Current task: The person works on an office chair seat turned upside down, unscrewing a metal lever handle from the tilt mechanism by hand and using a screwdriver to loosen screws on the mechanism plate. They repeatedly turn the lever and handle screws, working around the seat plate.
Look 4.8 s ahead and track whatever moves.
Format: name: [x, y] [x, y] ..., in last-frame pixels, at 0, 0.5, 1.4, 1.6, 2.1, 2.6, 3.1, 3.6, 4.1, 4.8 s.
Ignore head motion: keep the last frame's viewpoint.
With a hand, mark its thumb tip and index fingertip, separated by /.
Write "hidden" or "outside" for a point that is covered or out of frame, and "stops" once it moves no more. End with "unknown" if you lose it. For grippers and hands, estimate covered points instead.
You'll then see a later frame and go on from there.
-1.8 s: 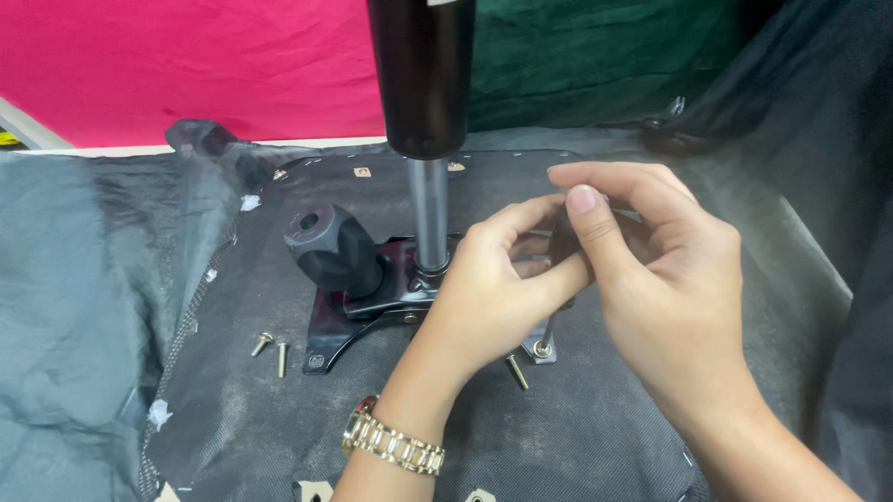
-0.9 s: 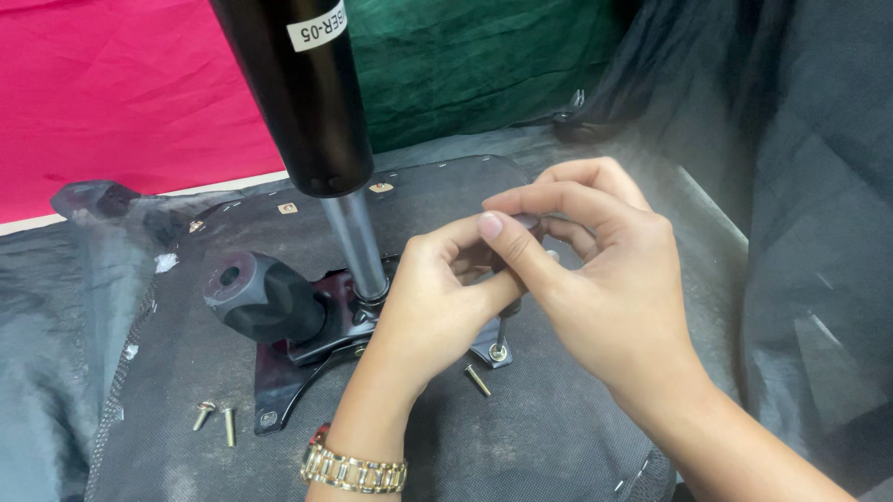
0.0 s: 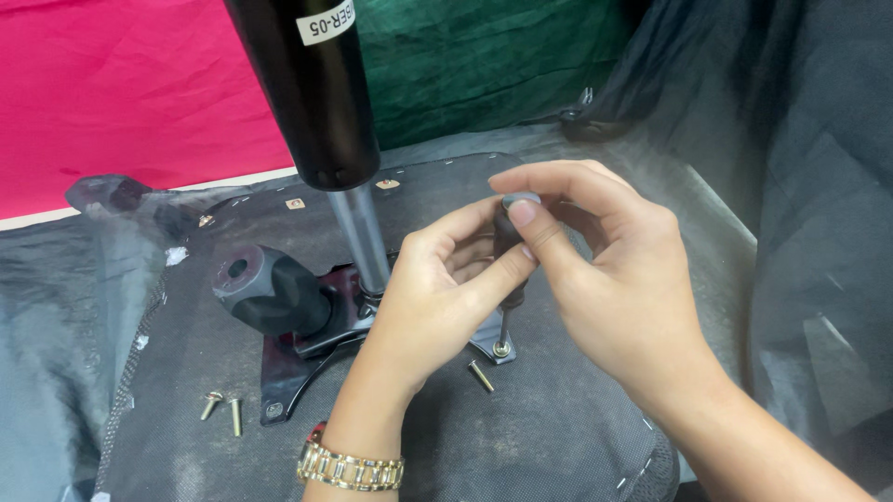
left hand: [535, 249]/[529, 204] [539, 253]/[530, 202] [550, 258]/[523, 216] [531, 249]/[528, 205] [537, 271]/[519, 238] [538, 261]/[519, 232] [530, 249]/[516, 208] [529, 259]/[499, 206] [528, 253]/[495, 204] [537, 267]/[508, 219]
right hand: [514, 206]/[502, 185] [500, 220]/[496, 191] [484, 232]/[510, 192] [499, 214]/[500, 177] [488, 214]/[492, 197] [499, 211]/[518, 183] [519, 191]/[496, 189] [502, 201]/[511, 188] [497, 198]/[482, 201] [495, 200]/[472, 204]

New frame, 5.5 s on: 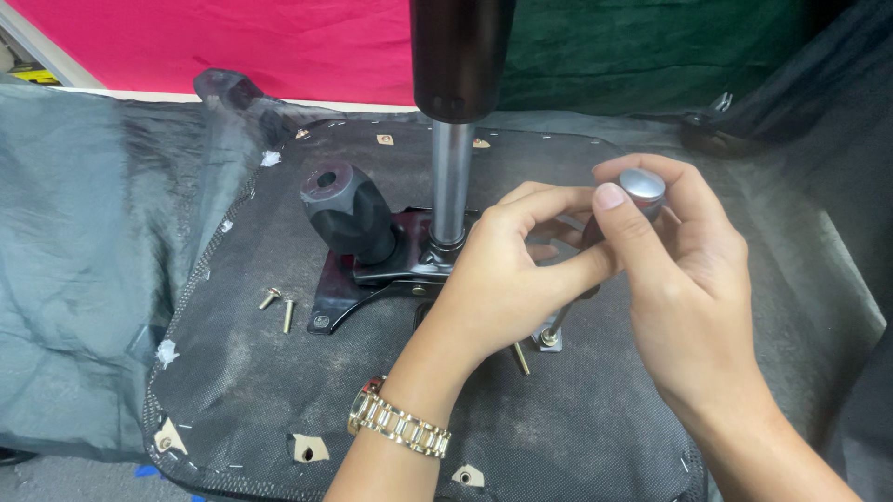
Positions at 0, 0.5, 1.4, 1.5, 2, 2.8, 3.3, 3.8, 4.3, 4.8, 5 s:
dark red screwdriver with silver cap: [596, 243] [601, 244] [594, 226] [587, 248] [582, 258] [577, 259] [571, 253] [576, 247] [588, 244] [577, 247] [577, 241]
left hand: [626, 257]/[615, 204] [635, 266]/[603, 211] [620, 251]/[615, 212] [619, 266]/[611, 213] [622, 279]/[621, 216] [616, 285]/[610, 200] [607, 281]/[605, 208] [605, 281]/[604, 223] [610, 285]/[605, 231] [616, 275]/[598, 215] [608, 267]/[605, 212]
right hand: [607, 197]/[602, 176] [622, 189]/[591, 185] [619, 184]/[610, 160] [591, 197]/[604, 174] [579, 212]/[592, 187] [569, 203]/[595, 155] [569, 206]/[599, 158] [587, 188]/[601, 174] [627, 179]/[607, 155] [603, 189]/[595, 171] [591, 194]/[598, 177]

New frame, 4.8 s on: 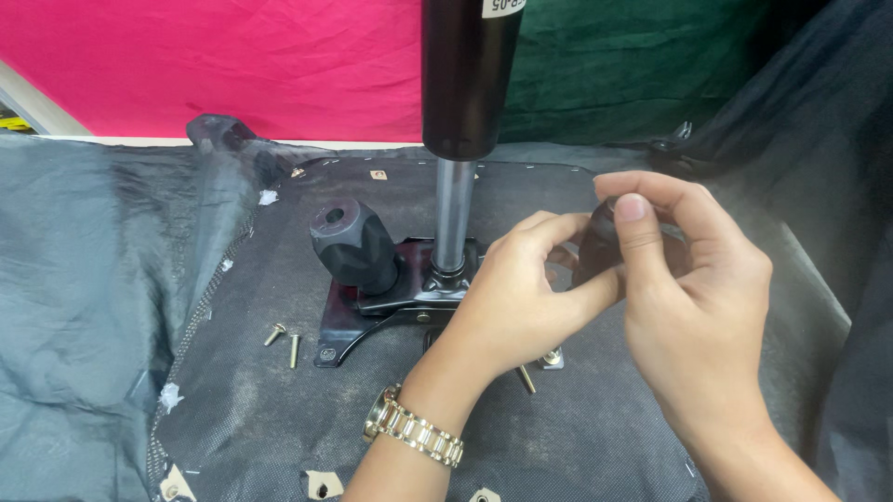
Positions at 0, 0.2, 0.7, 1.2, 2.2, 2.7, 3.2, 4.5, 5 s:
dark red screwdriver with silver cap: [596, 257] [595, 251] [591, 252] [602, 246] [613, 245] [606, 242] [610, 240] [594, 255] [601, 263]
left hand: [634, 279]/[608, 227] [624, 274]/[612, 225] [620, 258]/[609, 212] [624, 264]/[610, 223] [638, 270]/[603, 236] [638, 264]/[618, 222] [638, 261]/[608, 218] [626, 272]/[605, 236] [632, 268]/[641, 225]
right hand: [621, 203]/[608, 188] [612, 208]/[614, 193] [611, 205]/[610, 185] [621, 204]/[621, 185] [646, 197]/[631, 174] [637, 198]/[621, 181] [644, 191]/[629, 172] [600, 219]/[605, 196] [607, 224]/[619, 201]

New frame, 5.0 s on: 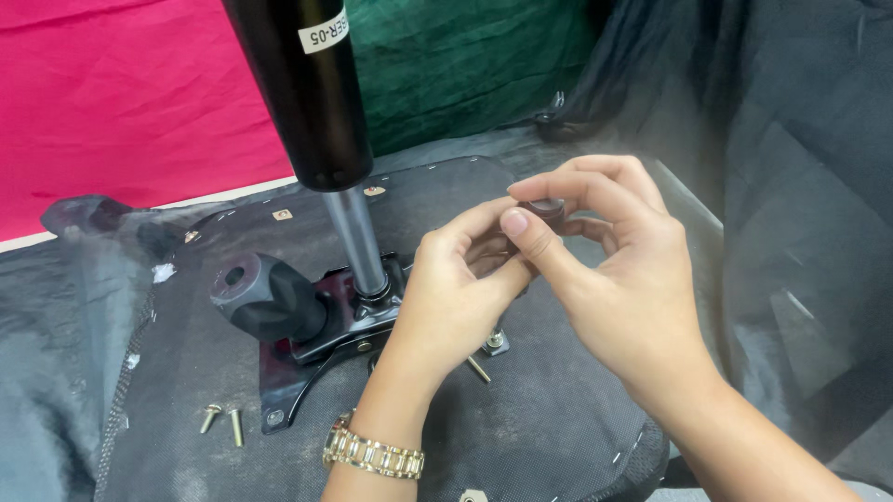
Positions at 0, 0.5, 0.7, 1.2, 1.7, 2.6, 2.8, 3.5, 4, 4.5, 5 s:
dark red screwdriver with silver cap: [519, 251] [506, 259] [502, 253] [491, 253] [502, 254] [507, 233] [520, 227] [595, 234] [576, 219] [545, 188] [466, 178]
brass screw with washer: [494, 340] [494, 340] [494, 340] [494, 340] [494, 340] [513, 311] [509, 309] [488, 301] stops
left hand: [547, 247]/[546, 203] [559, 255]/[537, 228] [545, 246]/[537, 206] [527, 252]/[518, 210] [535, 262]/[522, 218] [524, 239]/[498, 181] [532, 239]/[497, 166] [489, 313]/[485, 308] [531, 314]/[516, 306] [514, 306]/[498, 305] [440, 232]/[443, 165]
right hand: [510, 216]/[515, 191] [494, 223]/[500, 192] [492, 215]/[492, 189] [478, 214]/[479, 189] [478, 210]/[488, 184] [483, 233]/[493, 177] [517, 219]/[518, 174] [624, 201]/[638, 178] [599, 180]/[619, 153] [544, 160]/[578, 124] [462, 154]/[484, 117]

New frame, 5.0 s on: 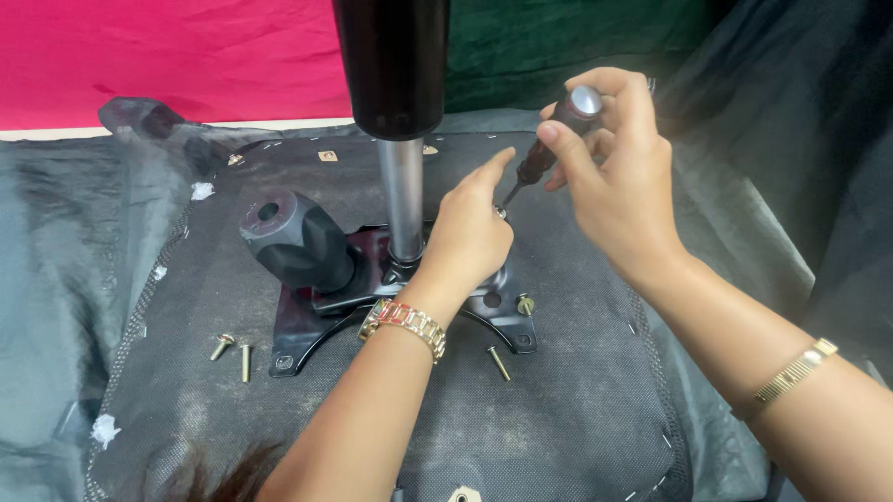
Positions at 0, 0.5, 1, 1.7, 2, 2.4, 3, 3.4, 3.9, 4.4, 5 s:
dark red screwdriver with silver cap: [540, 156] [522, 143] [517, 124] [518, 123] [518, 123] [524, 125] [512, 124] [503, 126] [508, 122] [522, 131] [513, 120]
left hand: [493, 210]/[514, 137] [489, 193]/[493, 119] [518, 139]/[523, 108] [544, 143]/[527, 130] [543, 144]/[525, 123] [539, 156]/[522, 129] [529, 152]/[511, 134] [529, 148]/[507, 146] [530, 148]/[510, 148] [541, 151]/[521, 144] [534, 141]/[514, 153]
right hand: [544, 128]/[579, 89] [511, 112]/[551, 55] [511, 116]/[524, 61] [519, 96]/[509, 60] [508, 77]/[532, 58] [535, 93]/[525, 67] [500, 80]/[522, 46] [506, 94]/[500, 61] [492, 76]/[537, 60] [529, 103]/[539, 69] [502, 86]/[529, 49]

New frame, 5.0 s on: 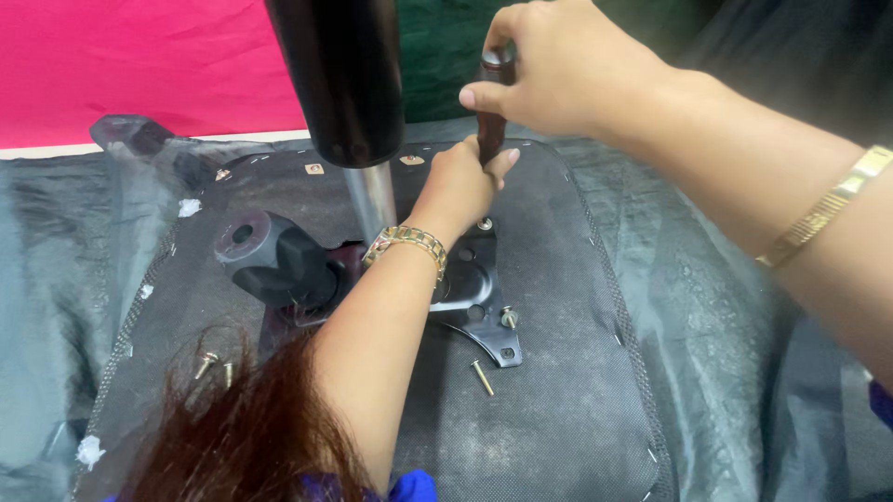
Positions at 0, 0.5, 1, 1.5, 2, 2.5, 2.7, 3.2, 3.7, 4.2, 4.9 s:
dark red screwdriver with silver cap: [491, 132] [488, 132] [480, 155] [510, 208] [306, 223] [90, 253] [47, 270] [45, 226] [82, 192] [93, 184] [98, 183]
left hand: [515, 152]/[497, 164] [512, 153]/[488, 157] [509, 161]/[496, 136] [507, 228]/[490, 190] [320, 271]/[348, 247] [139, 253]/[169, 203] [109, 233]/[127, 177] [130, 234]/[136, 195] [134, 222]/[142, 180] [139, 219]/[151, 187] [141, 220]/[157, 188]
right hand: [475, 101]/[503, 61] [476, 105]/[476, 65] [462, 131]/[457, 88] [479, 190]/[506, 148] [217, 188]/[241, 154] outside outside outside outside [35, 183]/[3, 126] [40, 177]/[13, 117]

